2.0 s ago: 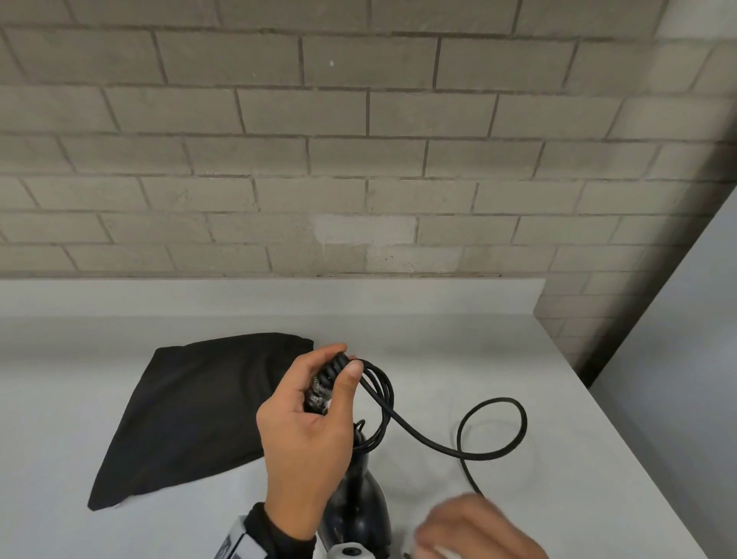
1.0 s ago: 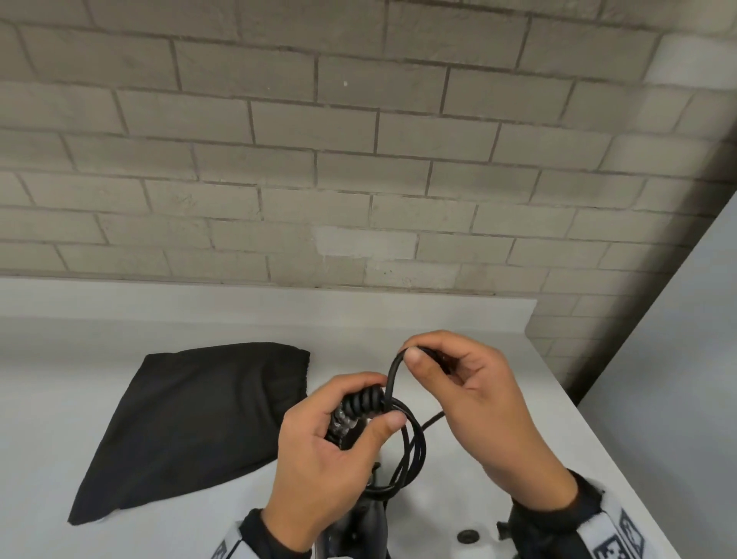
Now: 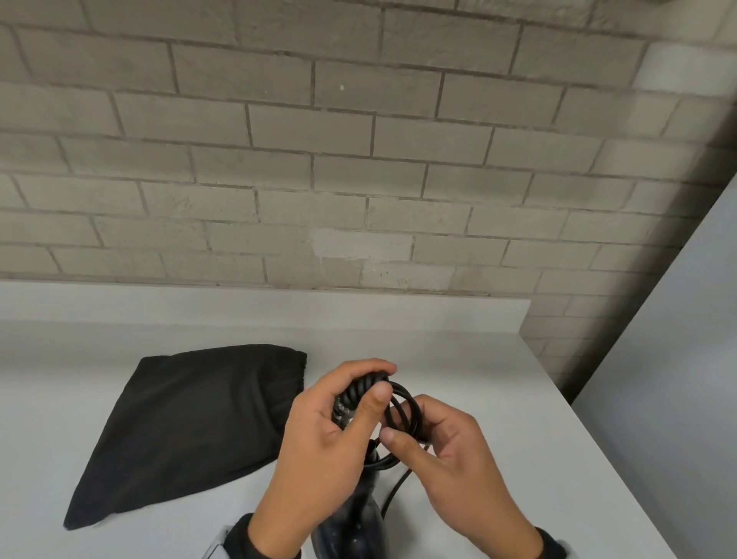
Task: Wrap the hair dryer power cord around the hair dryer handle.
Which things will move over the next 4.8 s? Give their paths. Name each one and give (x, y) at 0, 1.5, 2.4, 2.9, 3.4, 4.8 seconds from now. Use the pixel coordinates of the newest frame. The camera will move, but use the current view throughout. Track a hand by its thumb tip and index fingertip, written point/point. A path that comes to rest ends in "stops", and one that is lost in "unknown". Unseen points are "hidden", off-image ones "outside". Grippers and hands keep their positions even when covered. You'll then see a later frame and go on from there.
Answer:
black hair dryer with power cord: (360, 490) (361, 478) (358, 462) (354, 470) (364, 477) (342, 469)
left hand: (391, 386)/(399, 368) (388, 382)/(375, 344) (369, 358)/(367, 337) (369, 359)/(365, 344) (376, 364)/(372, 351) (342, 356)/(336, 344)
right hand: (383, 434)/(384, 430) (411, 391)/(396, 398) (468, 433)/(434, 466) (463, 478)/(426, 477) (449, 474)/(465, 461) outside/(437, 546)

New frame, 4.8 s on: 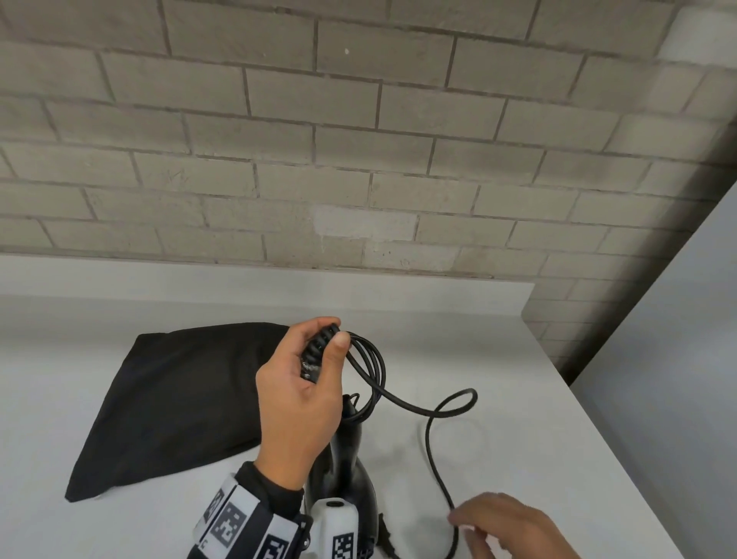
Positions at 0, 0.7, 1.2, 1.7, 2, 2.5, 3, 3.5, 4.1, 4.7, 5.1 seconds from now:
black hair dryer with power cord: (344, 449) (352, 470) (351, 485) (357, 484) (357, 476) (355, 472) (352, 475) (355, 461) (363, 474) (368, 468) (355, 449)
left hand: (346, 336)/(339, 324) (363, 353)/(365, 337) (395, 382)/(381, 366) (371, 365)/(373, 357) (375, 361)/(374, 351) (370, 348)/(363, 341) (366, 357)/(369, 339) (368, 360)/(363, 335) (405, 386)/(387, 345) (388, 359)/(378, 337) (359, 350)/(346, 328)
right hand: outside/(438, 524) (417, 368)/(410, 355) (404, 317)/(400, 311) (418, 388)/(381, 383) (378, 425)/(375, 412) (378, 405)/(384, 385) (401, 389)/(387, 400) (429, 416)/(392, 379) (545, 348)/(491, 348) (433, 426)/(412, 422) (619, 381)/(564, 371)

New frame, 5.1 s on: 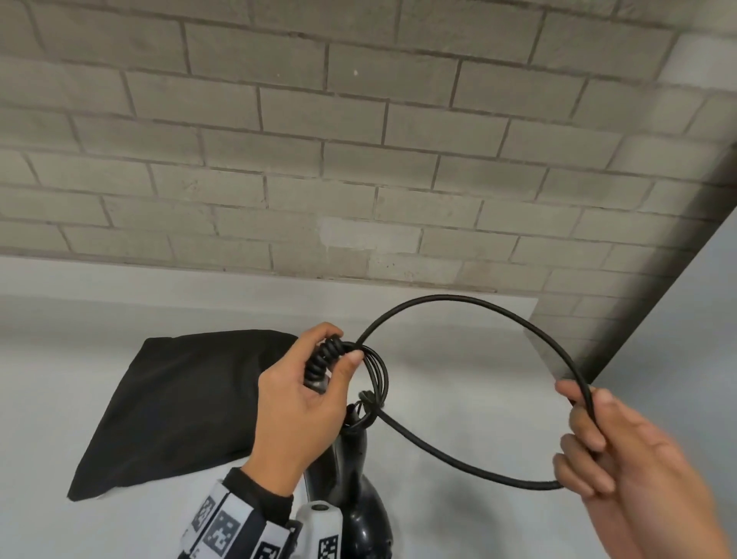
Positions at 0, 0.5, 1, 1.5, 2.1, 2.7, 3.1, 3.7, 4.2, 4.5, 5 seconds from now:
black hair dryer with power cord: (350, 455) (367, 462) (349, 453) (351, 460) (360, 483) (362, 483) (367, 471) (371, 466) (370, 465) (369, 463) (366, 458)
left hand: (358, 358)/(346, 337) (386, 365)/(371, 341) (361, 359)/(348, 335) (372, 363)/(357, 338) (403, 395)/(386, 354) (376, 371)/(372, 359) (389, 371)/(361, 329) (378, 357)/(365, 321) (370, 350)/(368, 336) (385, 362)/(382, 322) (377, 357)/(378, 335)
right hand: (610, 396)/(558, 385) (385, 441)/(397, 418) (501, 429)/(482, 421) (459, 464)/(458, 443) (410, 369)/(406, 353) (399, 378)/(373, 374) (388, 408)/(385, 366) (385, 398)/(401, 387) (376, 393)/(361, 410) (398, 378)/(387, 415) (395, 408)/(402, 409)

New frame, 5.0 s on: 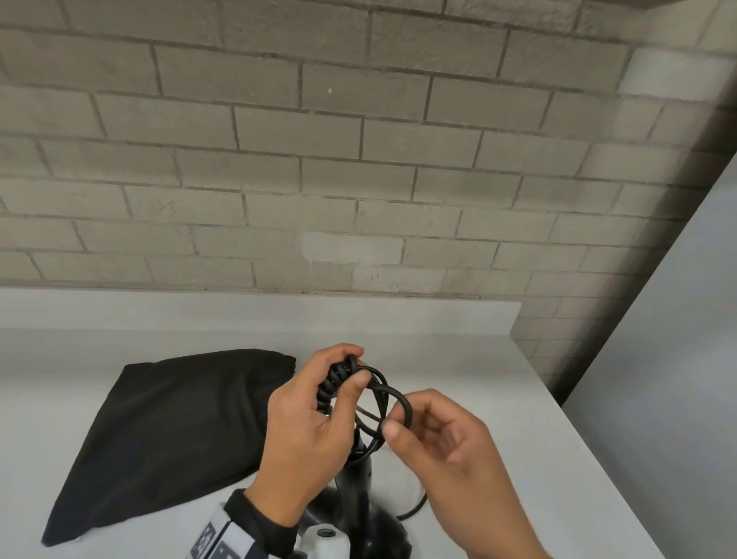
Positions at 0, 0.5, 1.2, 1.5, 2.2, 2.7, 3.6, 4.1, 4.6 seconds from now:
black hair dryer with power cord: (354, 482) (367, 492) (361, 468) (353, 474) (347, 472) (341, 476) (339, 493) (346, 516) (351, 508)
left hand: (362, 376)/(362, 353) (387, 390)/(385, 369) (362, 385)/(368, 365) (355, 377)/(359, 357) (344, 375)/(346, 356) (337, 374)/(341, 363) (337, 376)/(346, 378) (381, 423)/(371, 407) (357, 407)/(358, 389)
right hand: (382, 427)/(389, 428) (440, 398)/(431, 401) (467, 413)/(435, 419) (530, 387)/(517, 393) (430, 432)/(419, 431) (446, 510)/(463, 516) (389, 431)/(384, 423) (381, 357)/(376, 365) (367, 406)/(360, 432)

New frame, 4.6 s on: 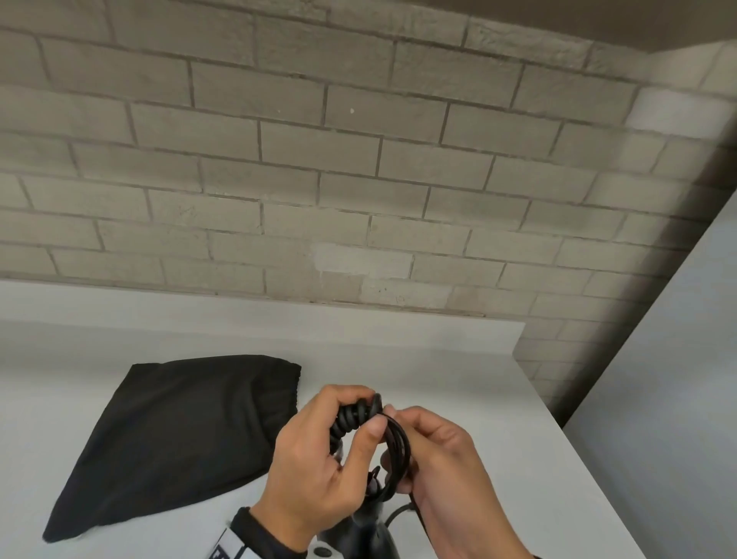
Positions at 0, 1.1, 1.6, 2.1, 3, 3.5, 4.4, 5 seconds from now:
black hair dryer with power cord: (366, 512) (363, 496) (357, 491) (362, 497) (355, 496) (352, 489) (351, 488) (357, 487)
left hand: (376, 412)/(376, 395) (366, 396)/(363, 366) (361, 384)/(366, 381) (367, 387)/(371, 381) (366, 391)/(369, 378) (352, 380)/(357, 375) (350, 375)/(350, 376) (355, 378)/(358, 377)
right hand: (383, 413)/(374, 439) (368, 433)/(393, 426) (375, 453)/(397, 422) (396, 449)/(383, 456) (442, 461)/(424, 466) (459, 500)/(467, 488) (457, 531)/(473, 547) (403, 501)/(404, 526)

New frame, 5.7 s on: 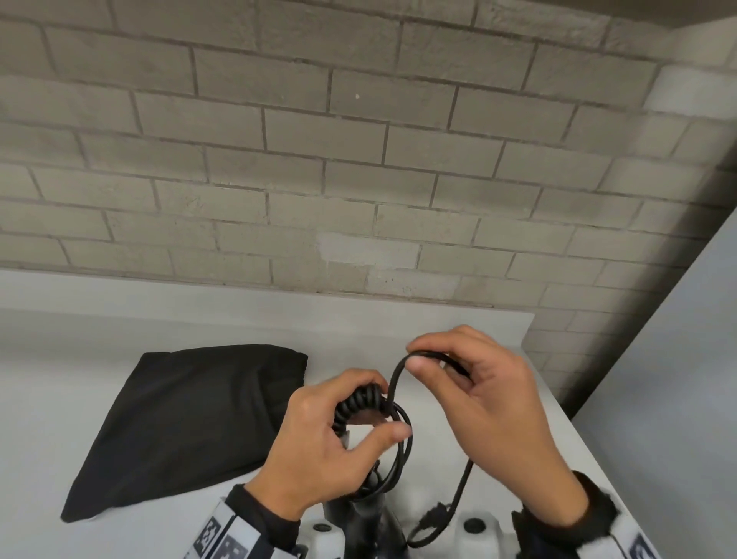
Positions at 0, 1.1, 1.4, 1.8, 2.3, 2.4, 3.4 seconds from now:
black hair dryer with power cord: (364, 509) (379, 485) (378, 484) (377, 486) (378, 481) (378, 483) (373, 477)
left hand: (406, 421)/(391, 397) (394, 381)/(378, 364) (391, 378)/(385, 359) (407, 403)/(401, 363) (389, 382)/(386, 365) (386, 384)/(385, 362) (379, 382)/(375, 355)
right hand: (409, 361)/(407, 354) (392, 417)/(396, 395) (392, 415)/(408, 384) (427, 412)/(431, 390) (396, 449)/(415, 395) (385, 458)/(392, 424) (470, 506)/(438, 473)

